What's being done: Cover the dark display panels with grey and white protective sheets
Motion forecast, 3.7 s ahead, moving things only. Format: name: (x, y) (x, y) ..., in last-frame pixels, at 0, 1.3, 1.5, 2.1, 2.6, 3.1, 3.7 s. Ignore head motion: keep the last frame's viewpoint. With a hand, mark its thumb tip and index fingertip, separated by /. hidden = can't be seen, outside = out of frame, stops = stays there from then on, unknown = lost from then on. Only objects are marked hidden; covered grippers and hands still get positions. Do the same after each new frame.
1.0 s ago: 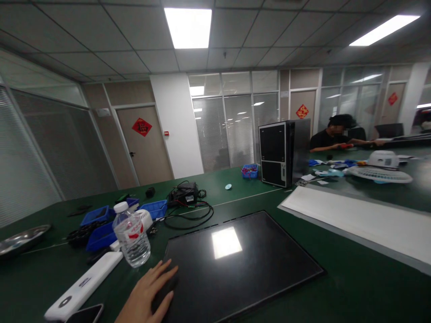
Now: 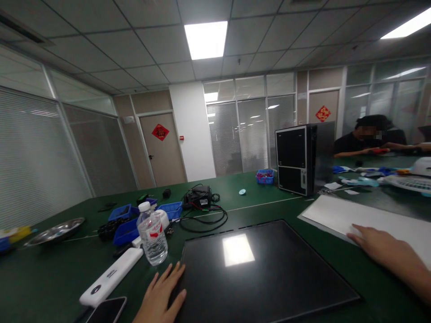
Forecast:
grey translucent sheet: (337, 234) (272, 263) (265, 263) (247, 266) (252, 267) stops
grey translucent sheet: hidden hidden hidden (342, 235) (323, 228) (309, 222) (279, 258)
right hand: (352, 232)/(355, 229) (308, 245)/(305, 241) (307, 254)/(301, 248) (300, 265)/(291, 258) unknown

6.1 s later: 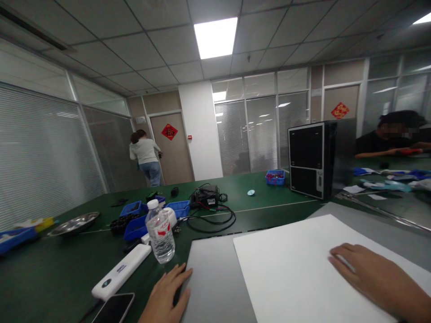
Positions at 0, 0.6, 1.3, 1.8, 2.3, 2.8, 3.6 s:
white sheet: (317, 274) (271, 273) (267, 274) (257, 282) stops
grey translucent sheet: (384, 231) (384, 231) (384, 231) (382, 234) (341, 244) (305, 267) (264, 273)
right hand: (329, 259)/(330, 258) (323, 279)/(312, 267) (326, 274)/(313, 260) (368, 252)/(374, 254) (332, 262)/(322, 248) (334, 261)/(331, 258) (325, 292)/(305, 264)

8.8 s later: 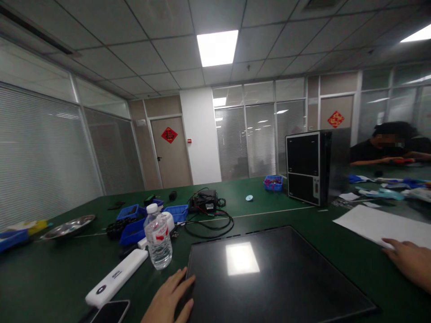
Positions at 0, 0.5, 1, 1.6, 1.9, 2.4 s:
grey translucent sheet: (364, 240) (350, 238) (354, 250) (279, 270) (253, 278) (250, 280)
left hand: (188, 299)/(195, 279) (182, 291)/(185, 275) (176, 289)/(183, 274) (176, 289)/(182, 276) (182, 288)/(182, 275) (179, 302)/(182, 275)

